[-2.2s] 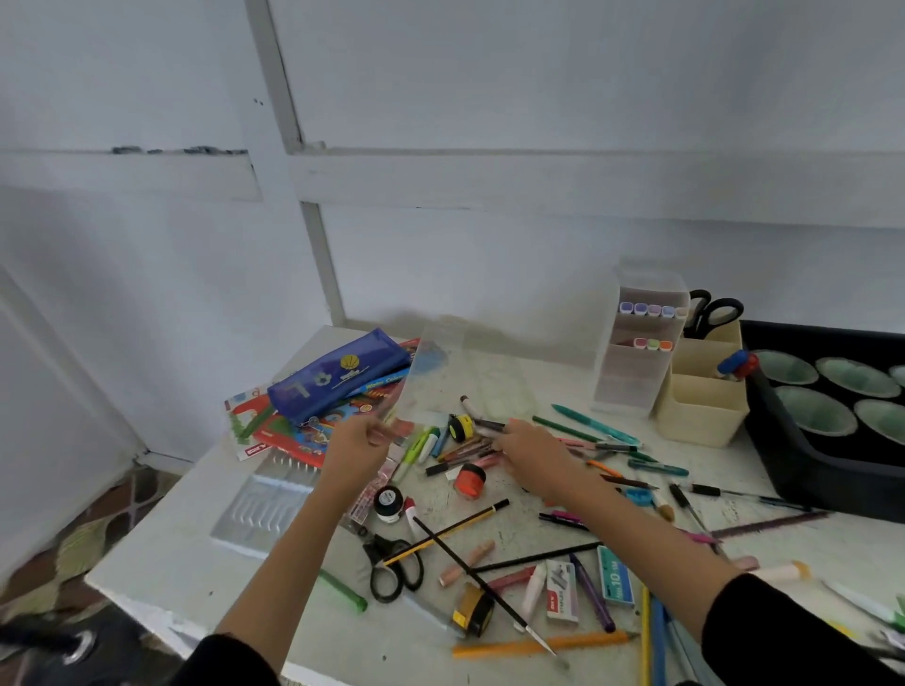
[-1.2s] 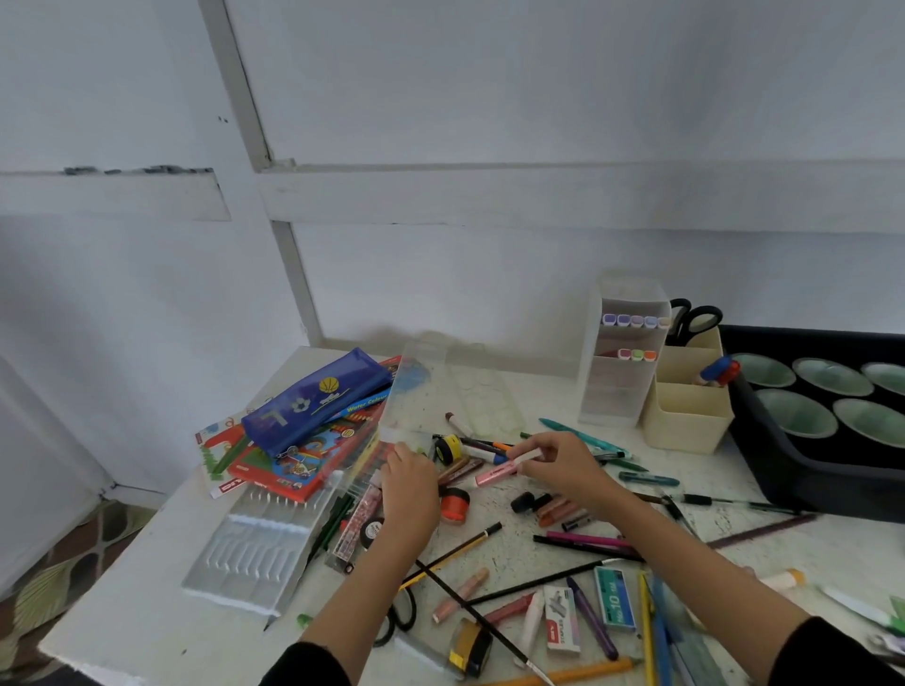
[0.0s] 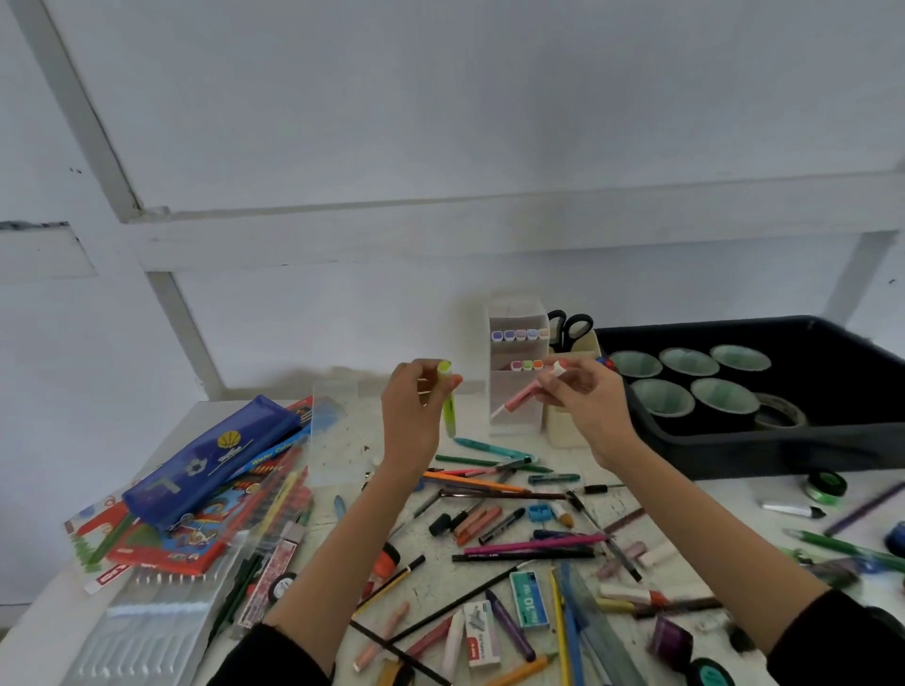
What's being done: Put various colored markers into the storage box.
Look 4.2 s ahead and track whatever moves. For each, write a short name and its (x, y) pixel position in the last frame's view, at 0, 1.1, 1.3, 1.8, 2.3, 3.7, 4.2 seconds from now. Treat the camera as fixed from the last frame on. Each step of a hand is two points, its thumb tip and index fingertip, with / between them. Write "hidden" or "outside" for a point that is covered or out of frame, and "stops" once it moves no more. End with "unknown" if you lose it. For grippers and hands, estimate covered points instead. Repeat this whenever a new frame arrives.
lime green marker: (448, 400) (503, 366) stops
pink marker: (527, 392) (570, 356) (564, 357) (557, 366) (528, 344) (497, 369) (496, 364)
left hand: (451, 372)/(448, 367) (492, 377)/(507, 366) (500, 376)/(514, 364) (508, 377)/(515, 354) (484, 383)/(468, 360) (494, 391)/(491, 389) (477, 397)/(468, 380)
right hand: (543, 378)/(544, 364) (572, 357)/(569, 348) (563, 357)/(564, 345) (556, 365)/(555, 354) (533, 348)/(539, 335) (496, 365)/(496, 365) (512, 396)/(499, 362)

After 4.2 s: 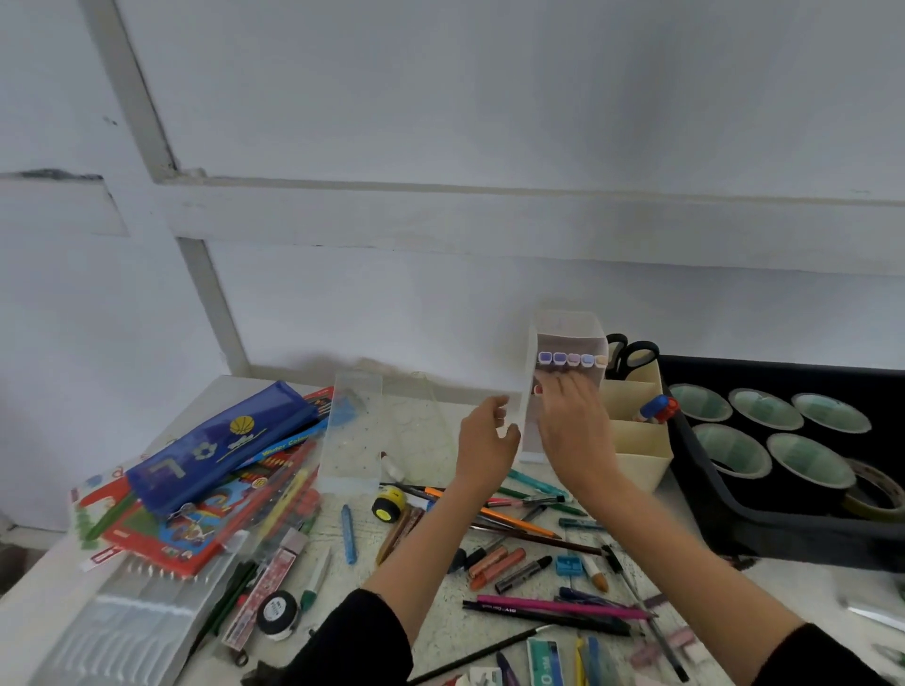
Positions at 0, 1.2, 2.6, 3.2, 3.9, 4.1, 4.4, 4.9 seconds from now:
pale yellow marker: (284, 504) (284, 504) (287, 511) (410, 460) (598, 429) (593, 429) (581, 426) hidden
clear plastic lid: (382, 431) (383, 440) (419, 432) stops
left hand: (512, 421)/(504, 398) (307, 514)/(282, 494) (276, 481)/(245, 453) (408, 469)/(416, 460) (532, 416)/(516, 398) (542, 411)/(536, 407) (527, 411)/(530, 433) (531, 409)/(532, 426)
right hand: (553, 425)/(543, 384) (372, 484)/(351, 470) (297, 475)/(322, 459) (424, 446)/(424, 429) (587, 432)/(591, 423) (587, 433)/(587, 422) (585, 433)/(576, 419) (587, 431)/(571, 423)

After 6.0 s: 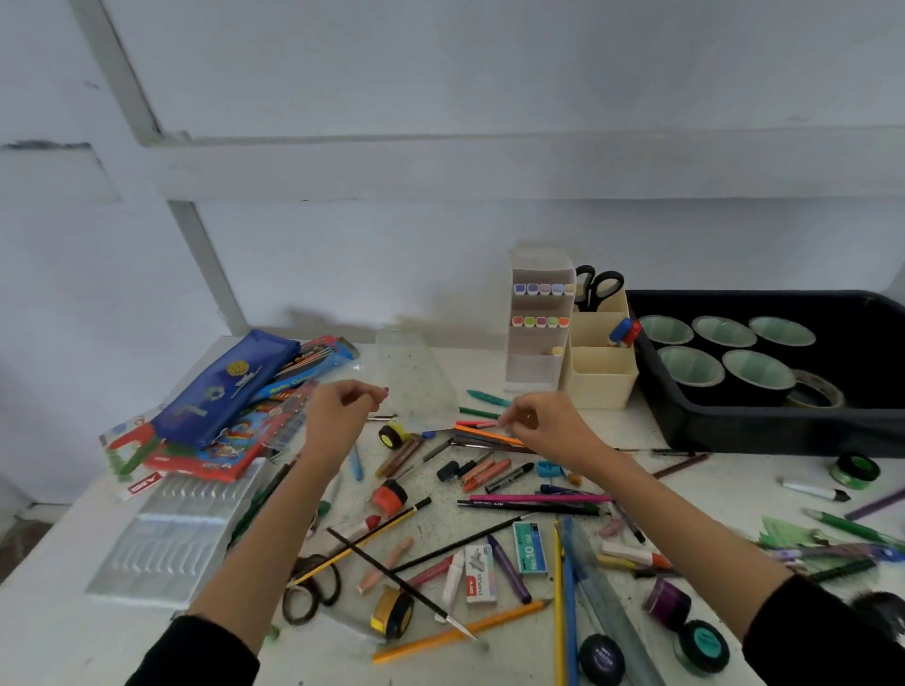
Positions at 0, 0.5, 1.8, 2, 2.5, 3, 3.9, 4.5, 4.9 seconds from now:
black marker with red cap: (312, 456) (312, 456) (390, 392) (481, 355) (618, 307) (611, 326) (605, 332) stops
long magenta pen: (540, 498) (540, 498) (540, 498) (540, 498) (540, 498) (540, 498) (553, 499) (549, 470) (538, 475)
left hand: (364, 402)/(385, 395) (266, 440)/(282, 424) (362, 390)/(378, 384) (435, 353)/(452, 348) (587, 368)/(597, 359) (594, 355)/(595, 375) (539, 510)/(545, 487) (529, 486)/(527, 466) (586, 454)/(600, 451)
right hand: (507, 424)/(497, 428) (376, 429)/(354, 426) (404, 361)/(404, 363) (508, 314)/(507, 317) (624, 291)/(631, 286) (599, 329)/(608, 323) (551, 564)/(576, 520) (631, 494)/(629, 487) (797, 623)/(758, 578)

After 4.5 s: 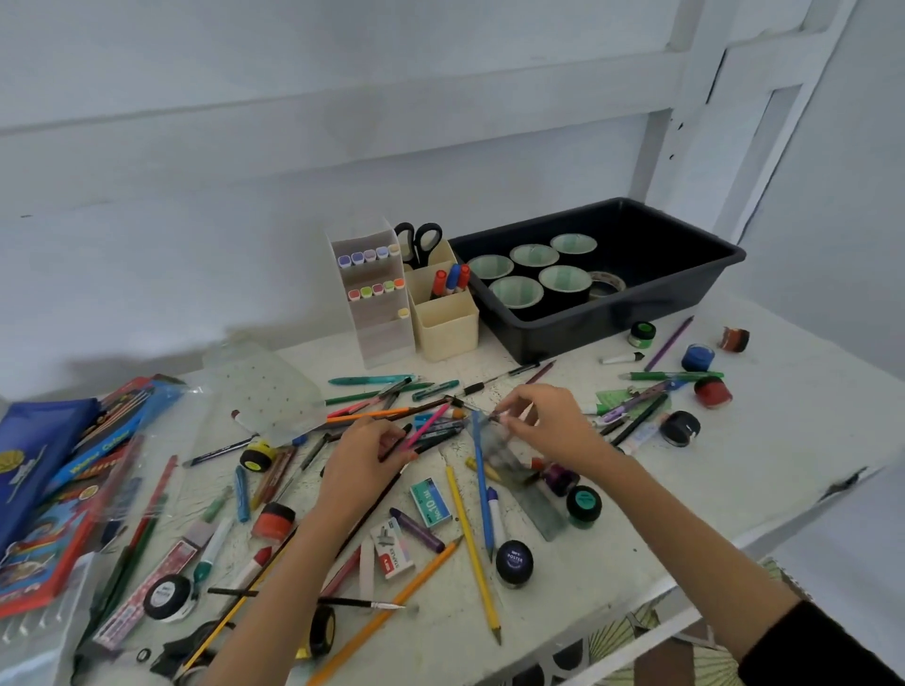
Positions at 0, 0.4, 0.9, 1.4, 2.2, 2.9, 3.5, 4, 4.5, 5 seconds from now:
white marker with black cap: (620, 450) (620, 450) (563, 371) (455, 250) (422, 279) stops
clear pen with black cap: (478, 412) (478, 412) (478, 412) (478, 412) (478, 412) (485, 414) (465, 354) (417, 295) (421, 278) (444, 279)
clear pen with black cap: (502, 376) (502, 376) (502, 376) (502, 376) (502, 376) (502, 376) (502, 376) (502, 376) (454, 371) (462, 296)
long magenta pen: (427, 424) (419, 433) (410, 445) (399, 457) stops
left hand: (414, 446)/(407, 429) (453, 397)/(464, 390) (463, 375)/(478, 368) (387, 363)/(400, 357) (412, 348)/(433, 317) (316, 424)/(333, 408) (452, 368)/(448, 336) (428, 300)/(423, 289) (430, 278)/(417, 255) (445, 292)/(446, 274)
right hand: (499, 416)/(496, 411) (633, 459)/(603, 440) (554, 377)/(537, 339) (456, 249)/(456, 209) (432, 280)/(416, 256) (492, 402)/(493, 403) (459, 350)/(470, 332) (501, 361)/(478, 358) (482, 365)/(467, 363) (475, 289)/(468, 286)

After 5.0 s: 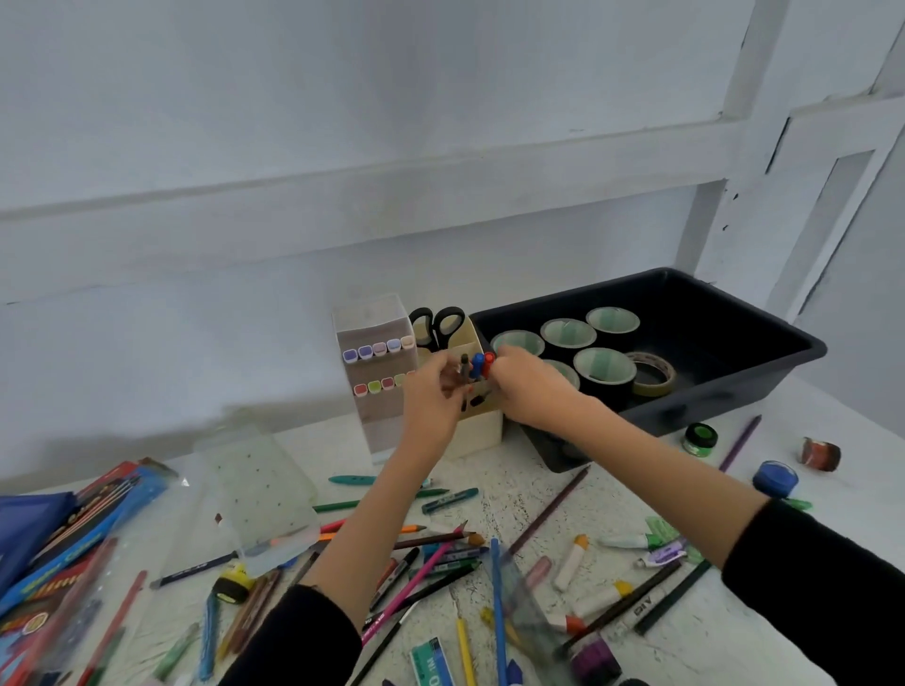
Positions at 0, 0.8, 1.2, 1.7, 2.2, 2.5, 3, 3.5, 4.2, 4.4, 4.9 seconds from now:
clear pen with black cap: hidden hidden hidden (403, 504) (417, 482) (466, 420) (468, 381) (484, 398) hidden hidden hidden
clear gray pen: hidden hidden hidden hidden hidden (412, 539) (420, 377) (465, 399) stops
left hand: (466, 387)/(468, 367) (424, 419)/(434, 387) (351, 502)/(354, 504) (379, 552)/(370, 542) (388, 555)/(390, 552) (392, 562)/(391, 560) (435, 392)/(425, 376) (469, 410)/(468, 403) (447, 421)/(449, 387) (449, 460)/(465, 440) (342, 576)/(373, 556)
right hand: (501, 385)/(493, 380) (489, 396)/(474, 372) (425, 462)/(411, 462) (409, 506)/(405, 487) (429, 458)/(426, 447) (482, 387)/(478, 375) (476, 363)/(472, 350) (481, 404)/(470, 375) (510, 403)/(494, 373) (542, 439)/(522, 431) (502, 562)/(482, 566)

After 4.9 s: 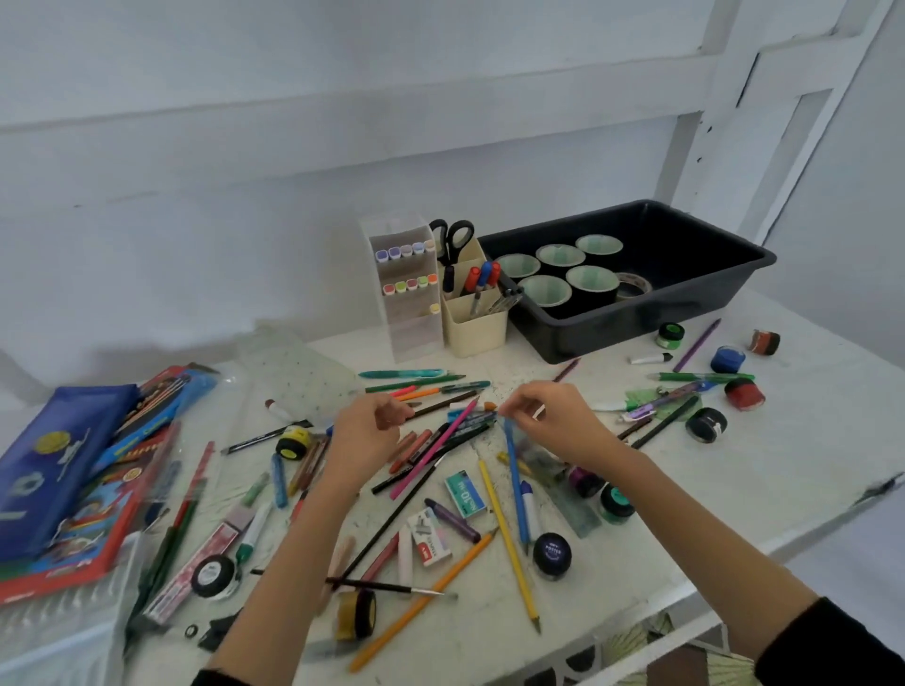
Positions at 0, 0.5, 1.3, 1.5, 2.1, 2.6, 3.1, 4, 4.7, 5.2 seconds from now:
clear pen with black cap: (333, 459) (333, 459) (333, 459) (333, 459) (333, 459) (356, 455) (418, 289) (465, 308) (477, 305) (477, 305)
left hand: (386, 429)/(411, 413) (193, 487)/(216, 464) (226, 534)/(226, 532) (230, 530)/(232, 524) (274, 478)/(279, 467) (306, 454)/(314, 444) (343, 376)/(358, 361) (444, 323)/(449, 304) (439, 400)/(447, 390) (447, 438)/(449, 425)
right hand: (515, 412)/(499, 415) (403, 440)/(389, 445) (332, 507)/(318, 511) (338, 426)/(316, 408) (382, 392)/(365, 385) (360, 439)/(354, 437) (463, 266)/(459, 251) (457, 311)/(453, 309) (555, 327)/(537, 329) (567, 413)/(559, 415)

